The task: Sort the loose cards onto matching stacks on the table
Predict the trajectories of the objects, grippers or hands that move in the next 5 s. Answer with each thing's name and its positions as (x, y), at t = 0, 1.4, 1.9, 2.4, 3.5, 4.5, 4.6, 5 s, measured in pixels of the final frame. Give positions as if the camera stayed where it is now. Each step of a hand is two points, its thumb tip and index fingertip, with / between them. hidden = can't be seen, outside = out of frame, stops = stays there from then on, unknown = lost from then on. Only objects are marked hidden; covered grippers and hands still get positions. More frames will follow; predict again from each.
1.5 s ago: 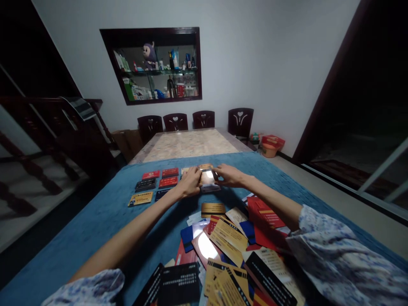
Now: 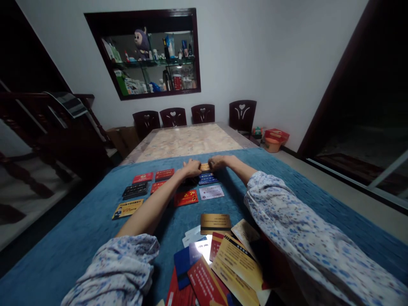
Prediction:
red card with white text: (273, 214) (273, 214) (273, 214) (273, 214) (289, 225) (286, 208) (286, 208) (289, 204)
left hand: (199, 172)/(200, 171) (206, 174)/(212, 168) (224, 186)/(231, 185) (253, 210)/(261, 212) (290, 241)/(280, 237) (269, 210)/(275, 214) (268, 210)/(277, 212) (271, 211)/(279, 212)
right hand: (213, 172)/(210, 169) (228, 166)/(221, 166) (255, 181)/(245, 183) (282, 202)/(274, 203) (302, 243)/(286, 222) (301, 221)/(291, 215) (300, 220)/(289, 213) (309, 210)/(300, 207)

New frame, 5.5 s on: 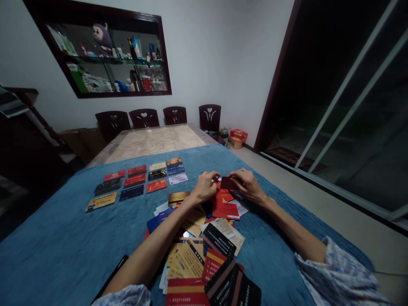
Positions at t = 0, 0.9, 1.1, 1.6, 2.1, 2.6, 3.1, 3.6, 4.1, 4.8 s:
red card with white text: (228, 183) (224, 184) (223, 184) (221, 185) (218, 188) (207, 193) (187, 193) (157, 192) (131, 187) (125, 181)
left hand: (212, 184)/(221, 179) (211, 186)/(216, 181) (212, 190)/(216, 182) (214, 192)/(215, 181) (214, 193)/(213, 185) (205, 199)/(203, 190) (182, 199)/(187, 189) (157, 200)/(162, 189) (133, 196)/(138, 187) (127, 191)/(131, 186)
right hand: (231, 178)/(228, 179) (228, 186)/(222, 179) (228, 187)/(222, 178) (227, 191)/(222, 178) (225, 192)/(222, 182) (218, 194)/(214, 186) (200, 196)/(197, 187) (174, 195)/(173, 186) (151, 190)/(152, 184) (144, 186)/(144, 180)

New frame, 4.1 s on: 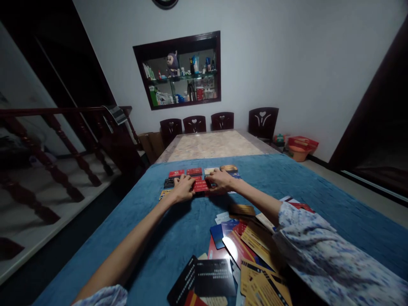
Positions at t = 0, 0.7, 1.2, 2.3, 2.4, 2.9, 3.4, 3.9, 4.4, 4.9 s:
red card with white text: (201, 185) (193, 179) stops
gold card: (242, 210) (242, 210) (242, 210) (242, 210) (242, 210) (242, 210) (239, 209) (234, 206) (233, 198) (230, 200)
left hand: (192, 193)/(196, 185) (186, 186)/(189, 183) (186, 187)/(188, 184) (195, 184)/(199, 187) (200, 186)/(204, 190) (223, 208)/(228, 207) (230, 215)/(234, 216) (226, 209)/(230, 212) (221, 197)/(227, 198) (220, 203)/(227, 197)
right hand: (209, 191)/(209, 185) (200, 185)/(200, 179) (202, 185)/(201, 181) (219, 179)/(220, 181) (224, 181)/(225, 184) (247, 201)/(241, 200) (249, 211)/(242, 209) (241, 208)/(238, 207) (243, 199)/(237, 198) (242, 201)/(233, 193)

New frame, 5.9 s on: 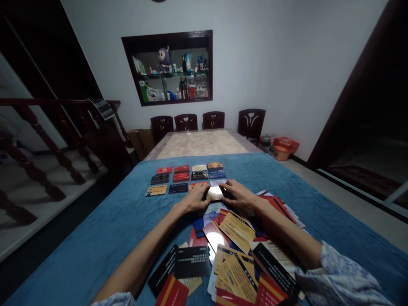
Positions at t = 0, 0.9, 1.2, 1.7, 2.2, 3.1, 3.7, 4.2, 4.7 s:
gold card: (215, 193) (218, 175) (217, 166) (216, 162) (215, 163) (215, 163) (219, 164) stops
left hand: (208, 201)/(211, 192) (211, 183)/(212, 177) (211, 173)/(212, 169) (210, 169)/(211, 166) (208, 170)/(210, 169) (208, 170)/(213, 166) (213, 170)/(219, 165) (230, 184)/(236, 181) (251, 203)/(258, 202)
right hand: (224, 198)/(220, 191) (227, 183)/(224, 178) (225, 173)/(222, 168) (222, 168)/(219, 165) (223, 169)/(219, 166) (222, 168)/(218, 166) (233, 165)/(226, 161) (251, 174)/(245, 175) (277, 191)/(271, 193)

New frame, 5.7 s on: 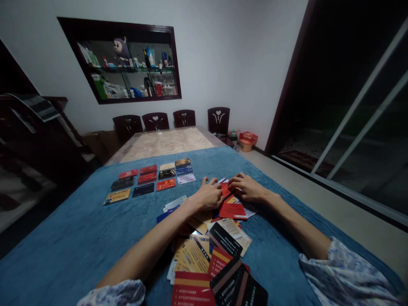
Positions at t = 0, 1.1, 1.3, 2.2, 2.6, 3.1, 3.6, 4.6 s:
red card with white text: (226, 191) (221, 188) (221, 189) (219, 186) (217, 186) (211, 188) (196, 190) (149, 184)
left hand: (223, 198)/(221, 200) (213, 190)/(215, 194) (212, 190)/(217, 191) (210, 189)/(215, 183) (210, 192)/(213, 182) (205, 195)/(207, 185) (189, 198)/(191, 187) (145, 193)/(150, 183)
right hand: (236, 193)/(228, 192) (231, 186)/(225, 187) (231, 187)/(224, 184) (228, 189)/(221, 179) (224, 191)/(219, 179) (219, 193)/(215, 183) (205, 194)/(201, 185) (162, 188)/(163, 182)

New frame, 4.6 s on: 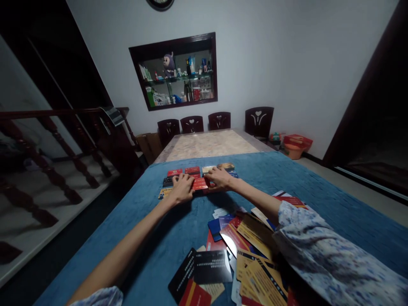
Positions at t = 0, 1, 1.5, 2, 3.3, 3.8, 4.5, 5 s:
red card with white text: (200, 184) (191, 177) stops
yellow card with black stripe: (256, 234) (256, 234) (256, 234) (256, 234) (256, 234) (258, 236) (250, 229) (249, 227)
left hand: (192, 191)/(196, 182) (185, 184)/(188, 180) (184, 184)/(187, 182) (184, 184)/(189, 178) (248, 227)/(256, 225) (241, 227)/(249, 230) (239, 229)/(240, 227) (236, 223)/(234, 226)
right hand: (208, 189)/(208, 183) (199, 182)/(199, 178) (200, 182)/(199, 178) (202, 181)/(201, 175) (264, 214)/(262, 216) (260, 233)/(253, 227) (259, 236)/(250, 222) (257, 229)/(248, 222)

